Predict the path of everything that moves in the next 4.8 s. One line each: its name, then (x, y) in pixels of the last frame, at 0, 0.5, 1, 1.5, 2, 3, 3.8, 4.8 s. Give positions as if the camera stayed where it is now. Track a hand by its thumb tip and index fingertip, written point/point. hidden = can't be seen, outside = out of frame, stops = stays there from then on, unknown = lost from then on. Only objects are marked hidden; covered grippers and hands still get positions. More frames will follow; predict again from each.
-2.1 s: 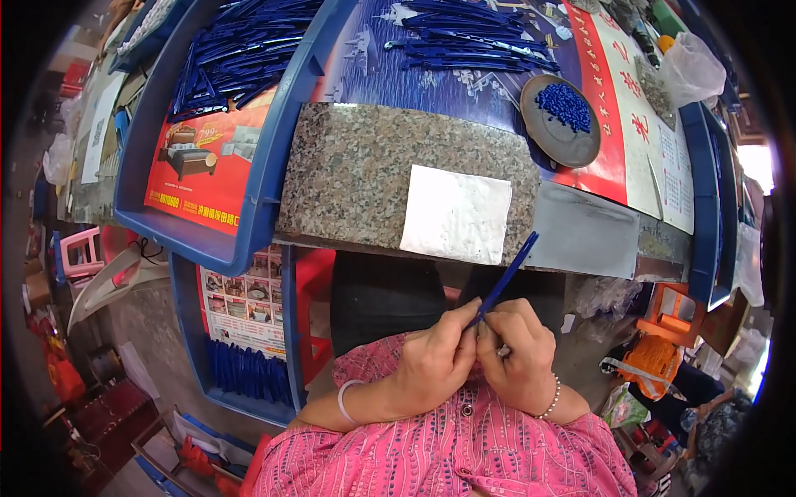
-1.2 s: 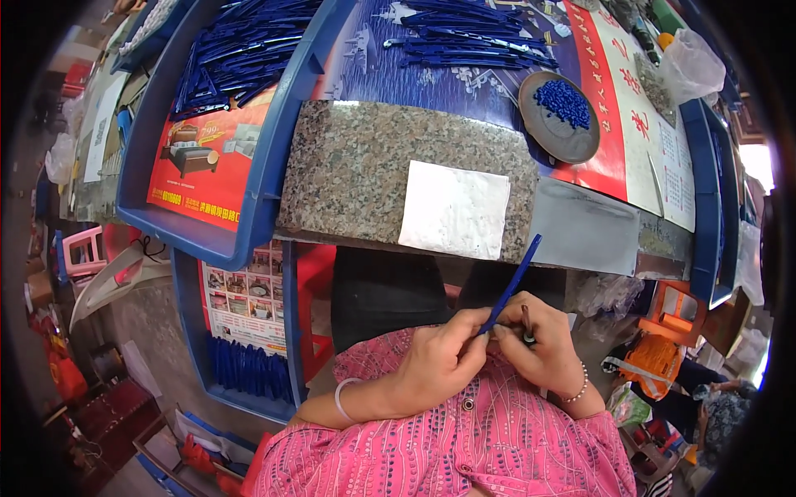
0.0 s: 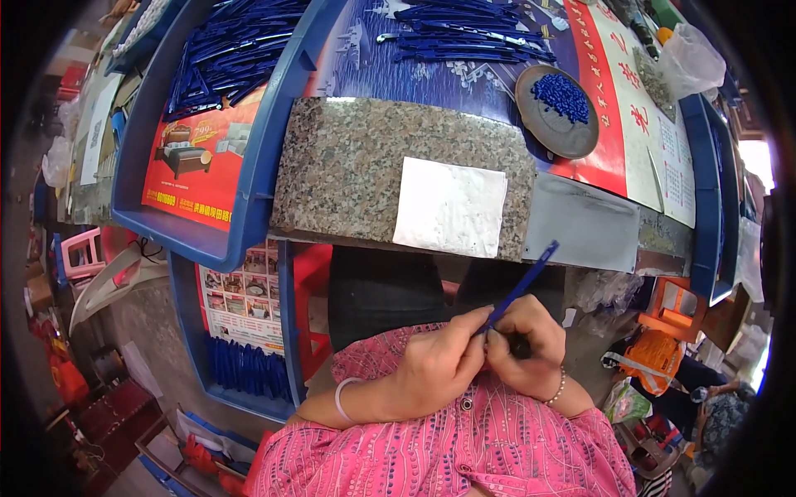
blue plastic stick: (519, 288) (507, 277) (512, 281) (530, 292) (519, 285) (503, 276) (495, 266) (507, 281)
dark-handled screwdriver: (520, 345) (518, 376) (532, 333) (529, 340) (516, 337) (540, 311) (544, 321) (483, 350)
right hand: (492, 331)/(503, 327) (490, 344)/(495, 340) (492, 327)/(503, 321) (496, 335)/(505, 328) (495, 333)/(503, 324) (510, 318)/(511, 313) (515, 322)/(520, 308) (482, 332)/(497, 326)

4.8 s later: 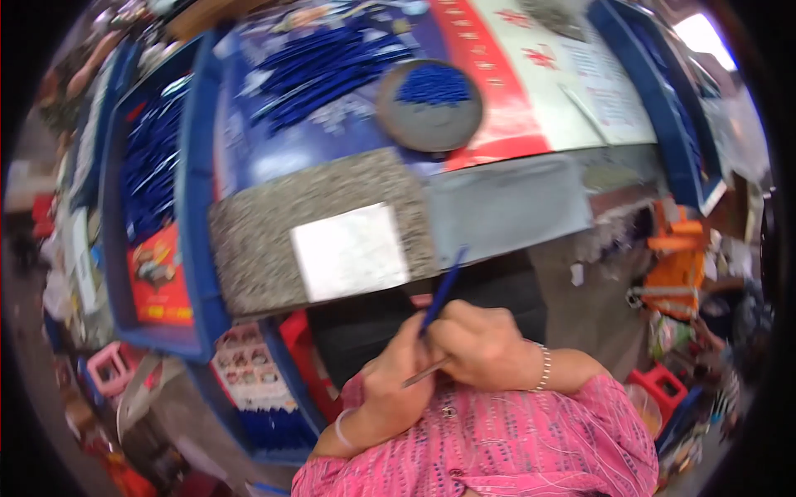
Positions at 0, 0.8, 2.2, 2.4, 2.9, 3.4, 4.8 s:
blue plastic stick: (442, 293) (403, 290) (445, 284) (446, 283) (439, 285) (384, 279) (437, 287)
dark-handled screwdriver: (438, 365) (491, 278) (484, 330) (469, 345) (463, 343) (365, 335) (448, 328)
left hand: (425, 341)/(418, 314) (405, 342)/(403, 319) (431, 344)/(423, 312) (429, 345)/(422, 311) (430, 347)/(420, 313) (404, 343)/(393, 320) (427, 346)/(419, 326)
right hand: (433, 348)/(442, 340) (454, 341)/(455, 328) (448, 333)/(449, 316) (445, 337)/(445, 322) (443, 336)/(442, 326) (415, 341)/(420, 332) (438, 342)/(443, 333)

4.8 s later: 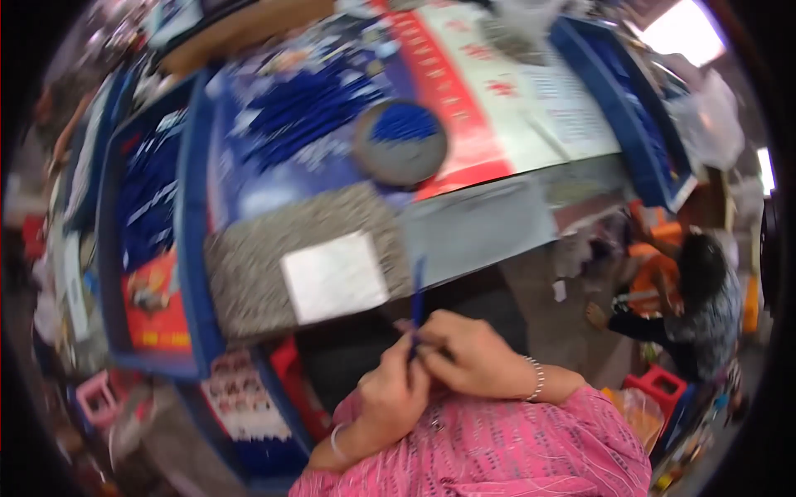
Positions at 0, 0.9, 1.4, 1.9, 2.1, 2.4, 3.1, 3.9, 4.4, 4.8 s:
blue plastic stick: (417, 307) (421, 304) (439, 320) (426, 327) (423, 325) (426, 327) (367, 289) (354, 276) (355, 273) (369, 312)
dark-handled screwdriver: (429, 344) (446, 344) (463, 302) (450, 295) (446, 292) (448, 295) (449, 264) (374, 325) (384, 307) (409, 285)
left hand: (411, 363)/(402, 344) (413, 357)/(403, 331) (423, 373)/(431, 352) (406, 352)/(431, 354) (401, 349)/(425, 353) (410, 353)/(427, 357) (373, 352)/(393, 339) (366, 327)/(386, 325) (363, 329)/(385, 328) (356, 362)/(372, 391)
right hand: (421, 357)/(425, 349) (426, 346)/(426, 341) (433, 332)/(432, 321) (420, 329)/(421, 321) (417, 326)/(418, 320) (419, 327)/(421, 322) (413, 281)/(396, 287) (334, 324)/(329, 312) (360, 289)/(363, 287) (384, 298)/(371, 268)

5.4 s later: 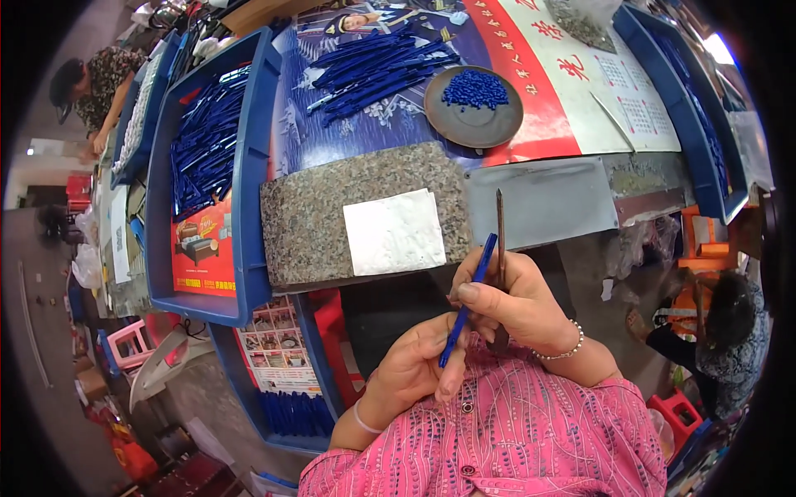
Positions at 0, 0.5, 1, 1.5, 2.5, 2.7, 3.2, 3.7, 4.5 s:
blue plastic stick: (469, 301) (476, 300) (501, 293) (493, 292) (488, 281) (487, 280) (488, 288) (500, 313) (476, 327)
dark-handled screwdriver: (501, 267) (503, 276) (543, 271) (530, 272) (537, 261) (533, 259) (534, 271) (536, 279) (540, 292)
left hand: (440, 329)/(462, 340) (451, 325)/(467, 335) (475, 336)/(458, 324) (474, 340)/(450, 330) (451, 324)/(451, 301) (450, 324)/(455, 301) (454, 327)/(461, 310) (452, 317)/(460, 297) (469, 340)/(476, 321)
right hand: (461, 288)/(462, 290) (467, 299)/(465, 293) (499, 287)/(499, 284) (497, 281)/(496, 281) (493, 273)/(493, 265) (489, 270)/(490, 264) (488, 284)/(489, 276) (500, 321)/(504, 313) (495, 300)/(486, 281)

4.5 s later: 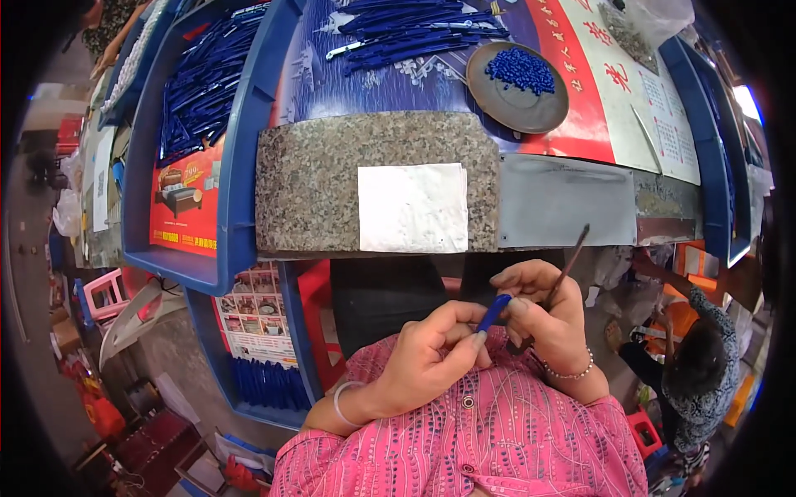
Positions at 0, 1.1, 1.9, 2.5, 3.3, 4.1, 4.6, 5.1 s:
blue plastic stick: (485, 326) (463, 330) (470, 336) (462, 326) (453, 320) (467, 298) (488, 292) (489, 295)
dark-handled screwdriver: (550, 296) (534, 286) (527, 298) (584, 274) (588, 125) stops
slim metal scalpel: (648, 138) (648, 138) (648, 138) (648, 138) (648, 138) (655, 248) (584, 255) (565, 256)
left hand: (475, 338)/(484, 318) (464, 310)/(487, 309) (475, 321)/(484, 324) (463, 304)/(489, 304) (455, 294)/(477, 299) (465, 273)/(493, 272) (485, 267)/(512, 280) (486, 270)/(510, 285)
right hand: (512, 301)/(502, 277) (494, 301)/(485, 279) (490, 322)/(483, 307) (558, 283)/(564, 223) (644, 126)/(647, 106) (652, 202)/(637, 181) (543, 274)/(549, 260) (528, 271)/(539, 256)

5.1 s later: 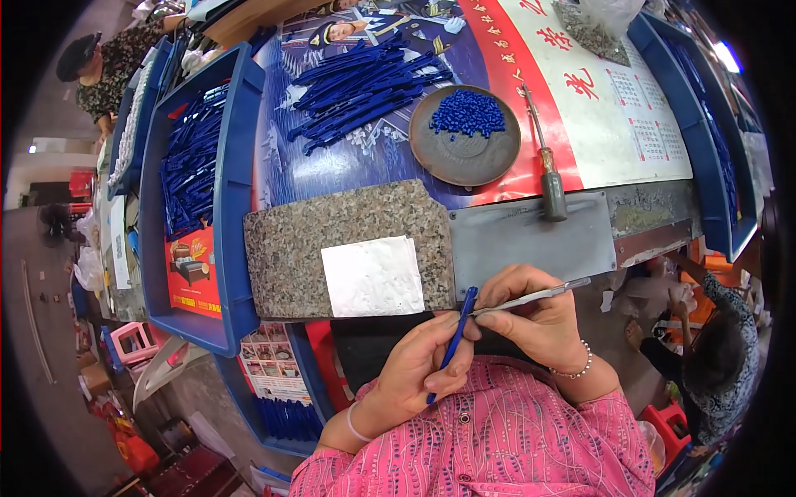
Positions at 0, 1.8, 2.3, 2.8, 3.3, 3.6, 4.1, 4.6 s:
blue plastic stick: (454, 343) (453, 341) (444, 348) (444, 347) (439, 352) (440, 352) (443, 348) (450, 347)
slim metal scalpel: (531, 297) (525, 332) (546, 309) (561, 326) (511, 350) (507, 363) (501, 372) (507, 354)
left hand: (451, 320)/(473, 333) (446, 320)/(470, 330) (438, 325)/(464, 323) (445, 336)/(460, 323) (433, 327)/(458, 322) (435, 328)/(457, 323) (441, 334)/(459, 328) (448, 342)/(460, 327)
right hand: (484, 321)/(496, 305) (468, 329)/(479, 321) (501, 324)/(511, 309) (517, 330)/(526, 313) (467, 344)/(478, 333) (464, 344)/(474, 337) (462, 344)/(470, 339) (484, 330)/(490, 324)

